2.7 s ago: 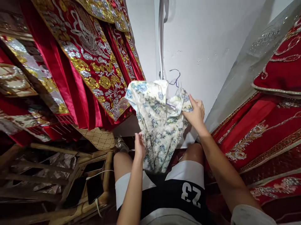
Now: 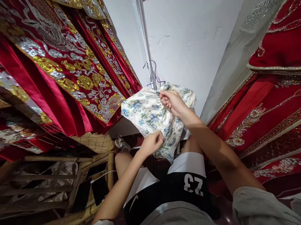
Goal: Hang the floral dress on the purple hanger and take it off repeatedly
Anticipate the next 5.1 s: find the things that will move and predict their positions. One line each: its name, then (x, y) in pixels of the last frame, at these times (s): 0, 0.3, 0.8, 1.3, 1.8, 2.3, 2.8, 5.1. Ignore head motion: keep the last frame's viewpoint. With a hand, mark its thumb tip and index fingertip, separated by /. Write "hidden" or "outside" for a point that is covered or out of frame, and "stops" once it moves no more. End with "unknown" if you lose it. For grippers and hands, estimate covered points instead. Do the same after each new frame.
floral dress: (159, 116) (159, 119) (151, 113) (155, 136) (155, 147) (158, 134) (155, 125) (152, 143)
left hand: (162, 138)/(163, 138) (155, 95)/(156, 97) (109, 108)/(110, 104) (130, 133)/(131, 134) (152, 131)/(153, 126) (138, 137)/(133, 143) (133, 108)/(128, 109) unknown
right hand: (157, 91)/(161, 97) (155, 92)/(159, 102) (158, 121)/(160, 127) (162, 143)/(166, 149) (152, 138)/(153, 134) (163, 105)/(161, 106) (174, 109)/(172, 111) (172, 150)/(150, 132)

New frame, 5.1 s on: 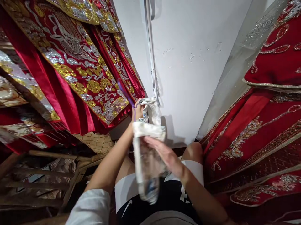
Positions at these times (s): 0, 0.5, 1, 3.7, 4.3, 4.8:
floral dress: (149, 147) (145, 124) (153, 126) (159, 144) (158, 138) (157, 134)
right hand: (166, 155)/(148, 137) (166, 141)/(158, 138) (160, 139)/(163, 145) (165, 133)/(161, 139) (161, 108)/(159, 105) (171, 110)/(173, 111)

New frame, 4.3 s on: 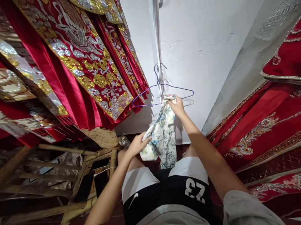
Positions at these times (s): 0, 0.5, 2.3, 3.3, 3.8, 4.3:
floral dress: (163, 134) (163, 131) (152, 133) (141, 132) (158, 122) (156, 122)
purple wire hanger: (161, 92) (161, 92) (123, 95) (158, 102) (157, 90) (160, 94)
left hand: (152, 138)/(150, 139) (139, 114)/(139, 117) (129, 85)/(137, 91) unknown
right hand: (167, 104)/(165, 101) (177, 106)/(179, 108) (164, 114)/(158, 107) (175, 117)/(172, 95) (167, 113)/(161, 97) (164, 134)/(166, 141)

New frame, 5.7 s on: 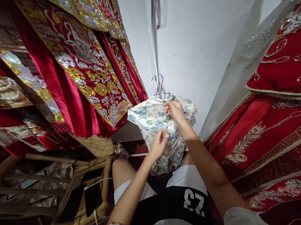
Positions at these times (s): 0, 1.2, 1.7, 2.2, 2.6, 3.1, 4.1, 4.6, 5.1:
floral dress: (161, 125) (162, 145) (157, 156) (163, 144) (170, 132) (169, 131) (161, 134) (166, 127) (164, 128)
purple wire hanger: (161, 92) (161, 92) (161, 92) (161, 92) (161, 92) (161, 92) (168, 99) (161, 94) (161, 94)
left hand: (168, 134)/(168, 135) (140, 136)/(142, 137) (153, 137)/(154, 132) (155, 152)/(153, 141) (136, 125)/(138, 126) (132, 122)/(139, 120) (138, 102)/(141, 103) (139, 98)/(137, 103) (141, 94)/(139, 100)
right hand: (165, 100)/(164, 105) (172, 138)/(171, 144) (158, 139)/(158, 139) (169, 112)/(170, 115) (185, 109)/(189, 114) (185, 111)/(189, 115) (185, 111)/(187, 107) (187, 100)/(184, 102) (193, 100)/(186, 106)

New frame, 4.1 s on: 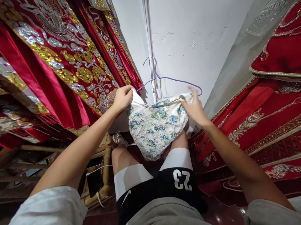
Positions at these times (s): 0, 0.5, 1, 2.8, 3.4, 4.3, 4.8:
floral dress: (156, 125) (162, 118) (159, 119) (147, 123) (145, 121) (157, 114) (153, 120)
purple wire hanger: (161, 86) (154, 81) (155, 81) hidden (150, 80) stops
left hand: (131, 91)/(134, 92) (132, 87)/(130, 93) (134, 82)/(132, 89) unknown
right hand: (182, 101)/(184, 96) (183, 88)/(181, 91) (190, 88)/(183, 96) (161, 134)/(158, 139) (153, 138)/(155, 146) (154, 86)/(154, 91) (155, 96)/(155, 103)

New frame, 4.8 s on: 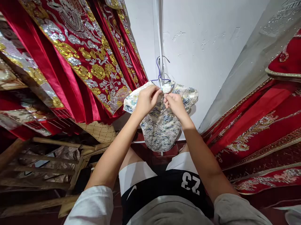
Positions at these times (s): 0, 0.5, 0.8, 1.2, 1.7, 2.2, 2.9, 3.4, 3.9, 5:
floral dress: (161, 119) (163, 120) (164, 124) (163, 148) (157, 128) (159, 128) (160, 126) (166, 117) (160, 119) (147, 127)
purple wire hanger: (160, 79) (160, 79) (160, 79) (160, 79) (160, 79) (160, 79) (165, 85) (159, 79) (158, 81) (158, 96)
left hand: (160, 91)/(161, 93) (129, 113)/(136, 114) (139, 126)/(142, 128) (165, 128)/(165, 117) (148, 120)/(149, 121) (136, 109)/(142, 105) (136, 99)/(138, 100) (133, 87)/(133, 93) (135, 89)/(133, 93) unknown
right hand: (164, 95)/(164, 102) (163, 132)/(164, 139) (166, 136)/(170, 143) (165, 127)/(158, 131) (160, 103)/(159, 98) (170, 109)/(171, 109) (179, 101)/(184, 87) unknown

